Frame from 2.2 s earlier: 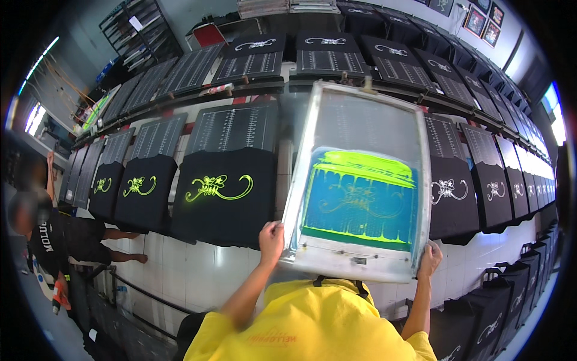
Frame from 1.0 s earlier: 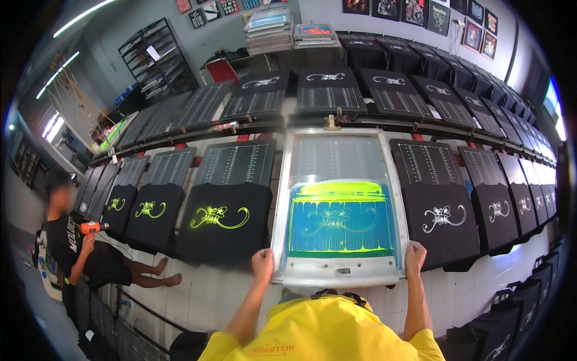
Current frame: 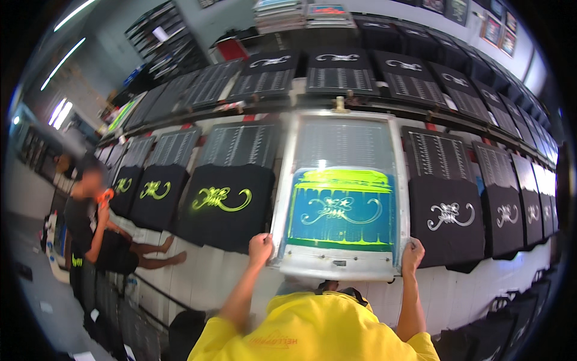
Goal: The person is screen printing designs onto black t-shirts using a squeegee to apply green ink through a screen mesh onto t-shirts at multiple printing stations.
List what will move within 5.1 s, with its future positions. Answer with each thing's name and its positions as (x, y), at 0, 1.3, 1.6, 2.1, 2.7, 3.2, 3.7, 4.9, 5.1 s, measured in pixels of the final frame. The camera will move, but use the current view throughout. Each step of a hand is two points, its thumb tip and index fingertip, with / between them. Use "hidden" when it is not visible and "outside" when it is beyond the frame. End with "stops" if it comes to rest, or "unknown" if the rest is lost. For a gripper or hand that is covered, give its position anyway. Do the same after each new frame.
metal-handled squeegee: (335, 263) (334, 251) (345, 213) (344, 180) (343, 222) (341, 257) (339, 263) stops
left hand: (270, 235)/(268, 237) (334, 272)/(341, 279) (338, 274)/(342, 284) (338, 276)/(336, 287) (336, 275)/(334, 287) (337, 275)/(336, 287) (337, 283)/(341, 288) (269, 237)/(267, 237) (272, 239)/(270, 235)
right hand: (411, 243)/(410, 238) (360, 263)/(359, 253) (367, 224)/(366, 212) (365, 188)/(363, 176) (364, 228)/(362, 219) (360, 268)/(358, 258) (356, 275)/(357, 261) (410, 245)/(409, 238) (410, 246)/(412, 238)

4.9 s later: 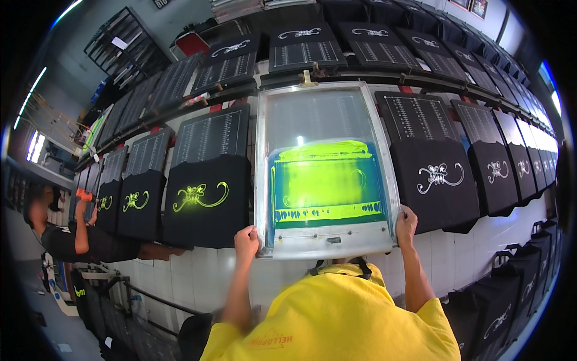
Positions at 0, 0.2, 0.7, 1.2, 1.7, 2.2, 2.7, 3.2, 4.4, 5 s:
metal-handled squeegee: (330, 241) (330, 241) (332, 239) (331, 227) (329, 209) (327, 169) (331, 238) (325, 189) (328, 240) (326, 244)
left hand: (254, 227)/(252, 227) (257, 229)/(255, 225) (278, 258)/(289, 240) (277, 240)/(283, 227) (279, 214)/(284, 206) (274, 176)/(279, 171) (279, 244)/(283, 236) (275, 197)/(281, 186) (278, 250)/(283, 237) (265, 236)/(254, 222)
right hand: (402, 212)/(399, 205) (402, 213)/(403, 204) (388, 249)/(379, 231) (387, 230)/(384, 222) (383, 213)/(379, 202) (378, 171)/(375, 164) (385, 241)/(381, 227) (379, 194)/(374, 183) (376, 247)/(376, 231) (399, 224)/(403, 211)

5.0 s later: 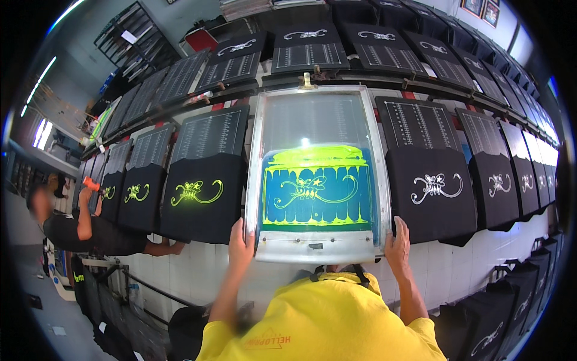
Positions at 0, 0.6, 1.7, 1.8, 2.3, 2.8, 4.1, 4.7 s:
aluminium screen printing frame: (317, 168) (314, 168) (372, 172) (389, 172) (415, 170) (415, 167) (414, 167) (425, 167)
metal-handled squeegee: (315, 246) (315, 246) (315, 246) (315, 246) (315, 246) (315, 246) (315, 246) (422, 233)
left hand: (254, 235)/(245, 221) (243, 226)/(243, 228) (301, 243)/(301, 240) (325, 242)/(325, 239) (363, 227)/(361, 226) (363, 221)/(360, 220) (369, 219)/(364, 223) (403, 238)/(399, 241)
right hand: (390, 234)/(395, 220) (389, 221)/(388, 218) (447, 222)/(445, 216) (460, 220)/(458, 215) (474, 217)/(472, 211) (473, 212)/(471, 206) (470, 212)/(468, 207) (462, 229)/(463, 216)

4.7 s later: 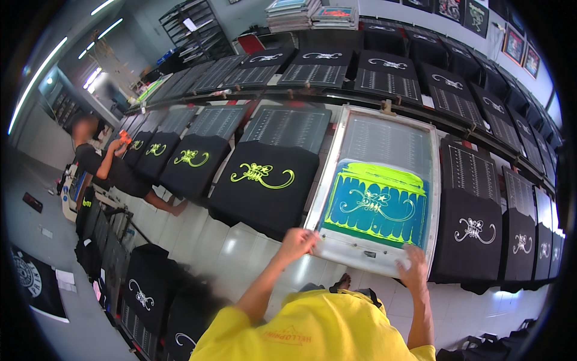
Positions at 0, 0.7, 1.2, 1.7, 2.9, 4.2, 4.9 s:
metal-handled squeegee: (362, 253) (367, 240) (389, 179) (387, 179) (367, 255) (364, 257) (369, 254)
left hand: (318, 237)/(318, 241) (361, 265)/(365, 272) (364, 267)/(358, 282) (364, 269)/(356, 283) (362, 273)/(365, 277) (302, 222)/(300, 219) (318, 257)/(331, 242)
right hand: (403, 263)/(407, 247) (391, 255)/(390, 243) (405, 192)/(405, 181) (403, 189)/(402, 179) (376, 275)/(383, 256) (431, 252)/(431, 249) (407, 283)/(410, 259)

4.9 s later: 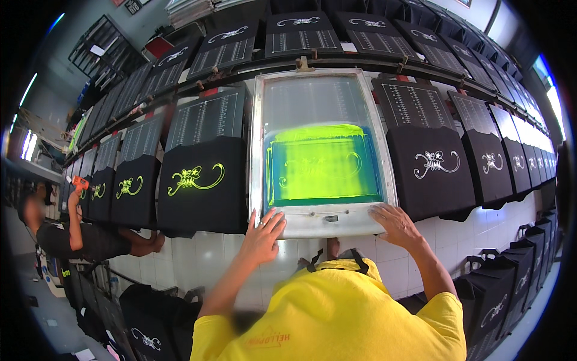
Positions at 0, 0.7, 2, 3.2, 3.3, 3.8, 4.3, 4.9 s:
metal-handled squeegee: (328, 220) (324, 197) (321, 190) (318, 152) (318, 144) (322, 211) (322, 227) (318, 229)
left hand: (276, 242)/(283, 223) (269, 208)/(276, 197) (265, 196)/(273, 184) (267, 156)/(272, 151) (265, 152)/(269, 149) (266, 214)/(273, 204) (276, 240)/(278, 223) (246, 210)/(244, 210)
right hand: (379, 237)/(372, 212) (382, 202)/(380, 193) (376, 191)/(374, 182) (369, 153)/(367, 147) (369, 146)/(367, 142) (377, 212)/(375, 204) (362, 243)/(368, 218) (392, 205)/(392, 196)

